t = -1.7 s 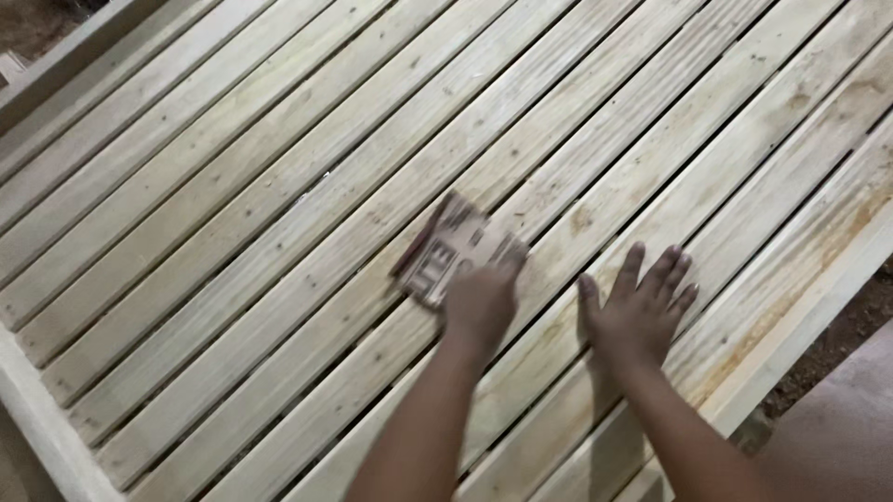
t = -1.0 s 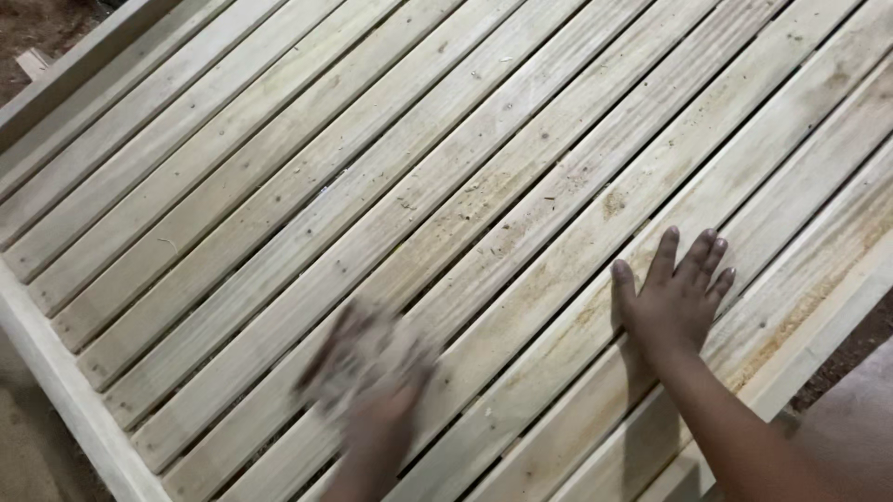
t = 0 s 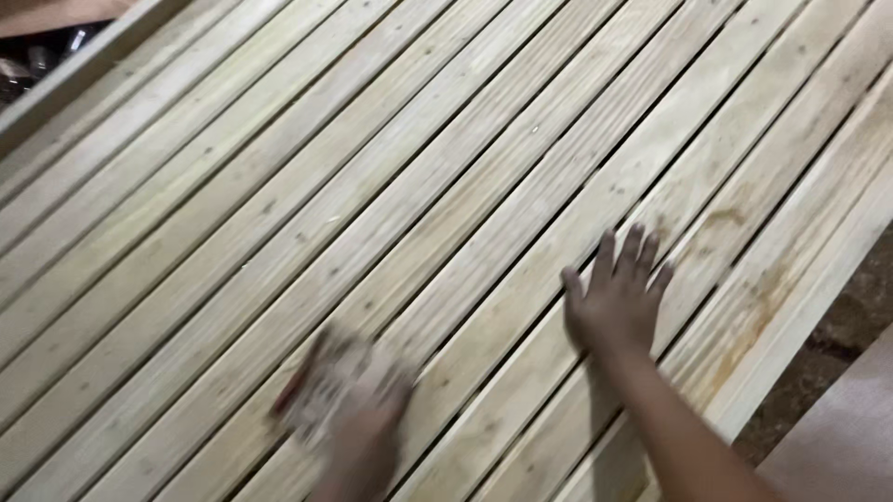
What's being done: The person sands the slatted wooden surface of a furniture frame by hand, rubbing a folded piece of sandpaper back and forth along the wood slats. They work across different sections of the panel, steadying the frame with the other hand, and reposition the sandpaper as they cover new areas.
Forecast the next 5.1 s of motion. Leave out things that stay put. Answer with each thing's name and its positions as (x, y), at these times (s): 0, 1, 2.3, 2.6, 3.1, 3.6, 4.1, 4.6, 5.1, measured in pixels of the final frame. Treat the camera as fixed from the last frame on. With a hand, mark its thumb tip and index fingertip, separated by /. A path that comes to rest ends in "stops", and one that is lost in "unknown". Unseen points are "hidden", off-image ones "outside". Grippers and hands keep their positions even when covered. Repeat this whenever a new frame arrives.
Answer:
folded sandpaper printed OMEGA ELITE: (343, 386) (534, 188) (419, 318) (343, 331) (470, 200) (493, 175) (476, 185) (468, 195) (467, 195)
left hand: (388, 409)/(409, 368) (585, 206)/(589, 204) (463, 345)/(479, 312) (387, 344)/(402, 311) (512, 220)/(525, 199) (541, 182)/(548, 174) (523, 199)/(534, 184) (517, 207)/(527, 192) (512, 213)/(522, 202)
right hand: (571, 270)/(618, 230) (562, 298)/(604, 257) (564, 286)/(605, 249) (542, 247)/(594, 215) (551, 251)/(603, 217) (549, 255)/(600, 222) (546, 250)/(599, 217) (545, 251)/(598, 217) (541, 254)/(594, 219)

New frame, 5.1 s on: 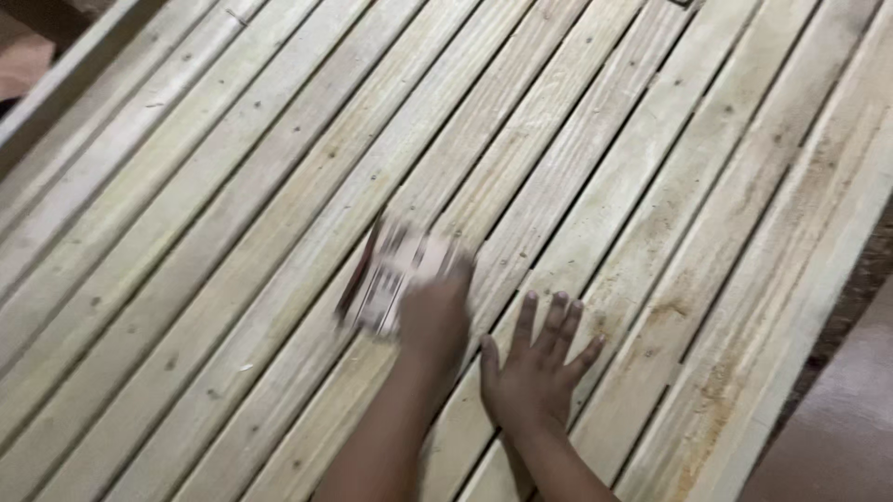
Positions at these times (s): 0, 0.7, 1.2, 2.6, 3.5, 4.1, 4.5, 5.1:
folded sandpaper printed OMEGA ELITE: (405, 279) (423, 257) outside (302, 446) outside outside outside outside
left hand: (455, 293)/(464, 278) (473, 263)/(481, 252) outside/(309, 491) (352, 469)/(361, 458) outside outside outside outside
right hand: (488, 338)/(539, 295) (499, 334)/(547, 291) (404, 471)/(451, 419) (430, 451)/(474, 398) (394, 490)/(443, 439) (398, 479)/(446, 427) (396, 482)/(445, 427) (388, 491)/(436, 436)

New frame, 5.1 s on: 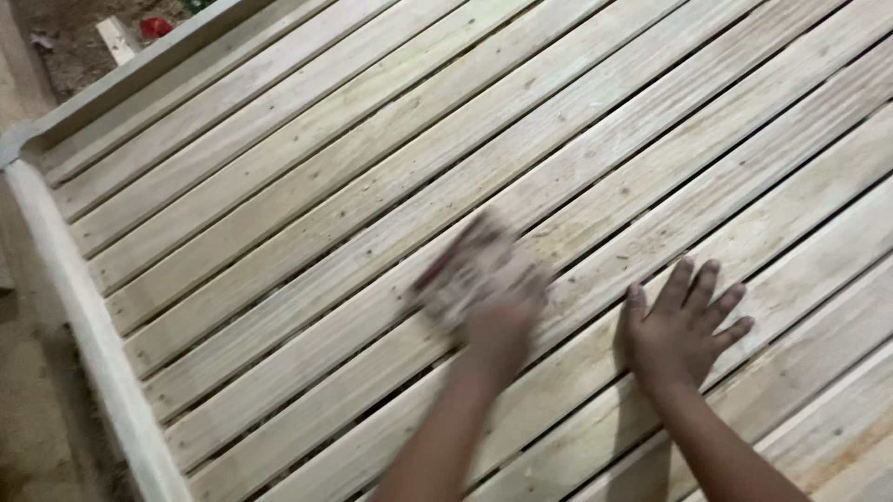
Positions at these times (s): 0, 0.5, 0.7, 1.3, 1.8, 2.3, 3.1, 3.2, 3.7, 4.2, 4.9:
folded sandpaper printed OMEGA ELITE: (479, 276) (525, 247) (654, 153) (393, 347) (357, 265) (372, 301) (392, 290) (364, 310) (394, 282) (425, 264) (375, 300)
left hand: (517, 313)/(537, 279) (576, 277)/(590, 251) (723, 161)/(737, 142) (446, 408)/(443, 355) (408, 296)/(410, 272) (439, 277)/(437, 262) (441, 324)/(451, 298) (411, 351)/(426, 320) (434, 335)/(451, 308) (473, 305)/(485, 292) (414, 339)/(431, 315)
right hand: (632, 286)/(691, 256) (613, 303)/(674, 274) (622, 305)/(682, 275) (614, 303)/(672, 273) (627, 292)/(684, 263) (627, 224)/(678, 194) (618, 233)/(663, 201) stops

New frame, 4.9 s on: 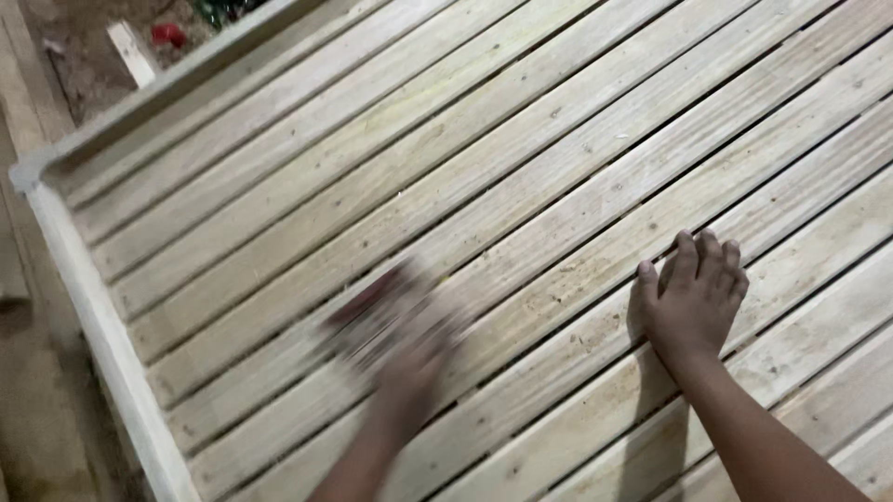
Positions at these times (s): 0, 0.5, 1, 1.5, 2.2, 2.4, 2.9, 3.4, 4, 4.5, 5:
folded sandpaper printed OMEGA ELITE: (393, 323) (505, 246) (474, 270) (416, 312) (513, 234) (617, 165) (642, 152) (589, 186) (681, 117) (635, 162) (656, 145)
left hand: (433, 363)/(451, 339) (558, 275)/(574, 251) (526, 296)/(543, 279) (470, 336)/(492, 307) (557, 276)/(580, 246) (671, 191)/(685, 177) (693, 184)/(710, 166) (645, 211)/(657, 199) (741, 144)/(749, 129) (693, 197)/(705, 167) (724, 178)/(727, 154)
right hand: (641, 264)/(684, 229) (638, 266)/(681, 234) (633, 275)/(675, 245) (627, 280)/(667, 249) (767, 210)/(825, 170) (766, 213)/(823, 174) (764, 220)/(822, 180) (755, 222)/(812, 184) outside outside outside

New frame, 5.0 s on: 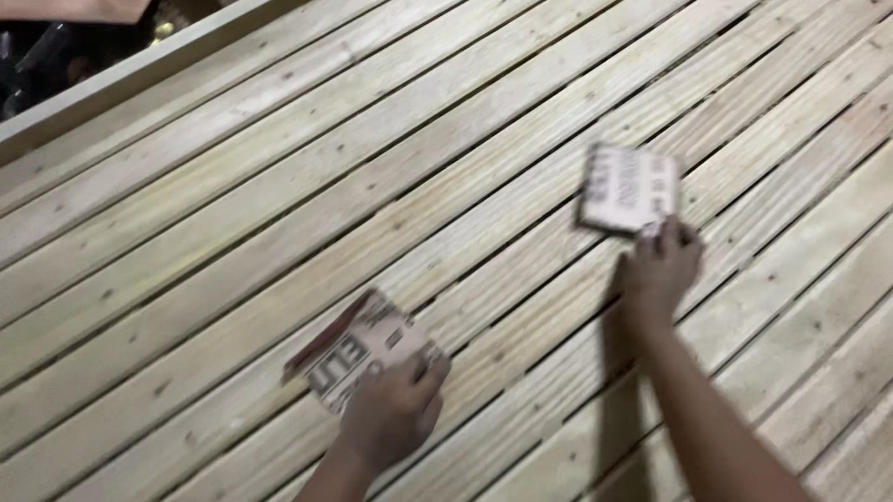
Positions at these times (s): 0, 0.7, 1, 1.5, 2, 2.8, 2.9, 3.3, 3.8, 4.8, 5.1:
folded sandpaper printed OMEGA ELITE: (368, 357) (389, 328) (395, 329) (213, 457) (404, 328) (368, 356) (412, 325) (394, 335) (356, 361) (384, 346) (422, 318)
sandpaper printed ELITE INDUSTRIAL FLOOR SANDING: (631, 190) (250, 278) stops
left hand: (437, 397)/(444, 365) (451, 356)/(455, 332) (449, 358)/(463, 338) (268, 500)/(298, 460) (453, 365)/(465, 353) (424, 390)/(443, 365) (469, 357)/(478, 348) (449, 371)/(468, 348) (409, 399)/(431, 370) (435, 379)/(459, 362) (465, 354)/(478, 348)
right hand: (643, 224)/(673, 204) (404, 301)/(412, 267) (471, 413)/(487, 369) (447, 430)/(507, 400) (446, 444)/(505, 414) (432, 456)/(494, 427) (430, 456)/(492, 426) (431, 458)/(493, 428) (434, 451)/(494, 421) (527, 419)/(573, 369) (524, 418)/(569, 369)

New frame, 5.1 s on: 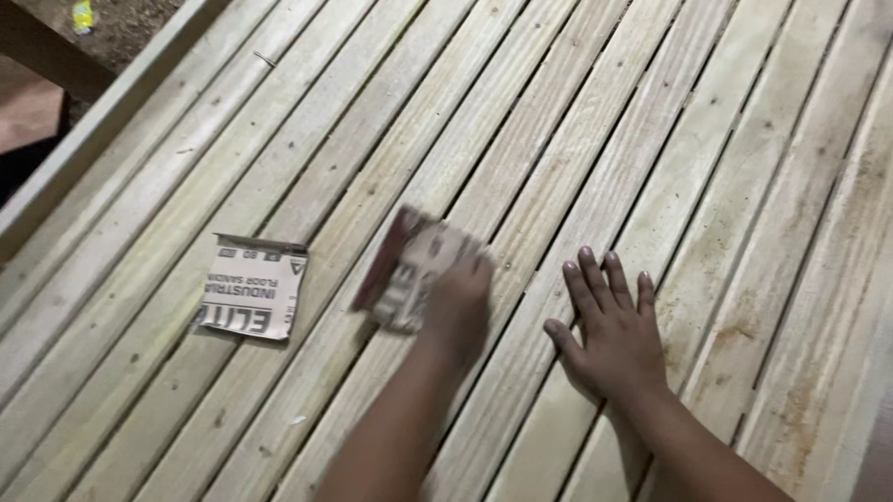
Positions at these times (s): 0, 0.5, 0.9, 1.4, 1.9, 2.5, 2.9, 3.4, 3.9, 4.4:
folded sandpaper printed OMEGA ELITE: (423, 273) (439, 245) (421, 279) (380, 349) (394, 332) outside (391, 316) outside outside outside
left hand: (475, 289)/(483, 280) (490, 265)/(495, 242) (478, 289)/(484, 269) (444, 352)/(451, 329) (449, 344)/(454, 323) outside/(325, 499) (446, 327)/(454, 325) outside outside outside
right hand: (549, 321)/(570, 261) (546, 329)/(570, 268) (546, 325)/(570, 265) (545, 327)/(568, 266) (562, 305)/(584, 250) (458, 431)/(486, 367) (464, 438)/(493, 371) (469, 419)/(498, 352) (436, 453)/(465, 384) outside

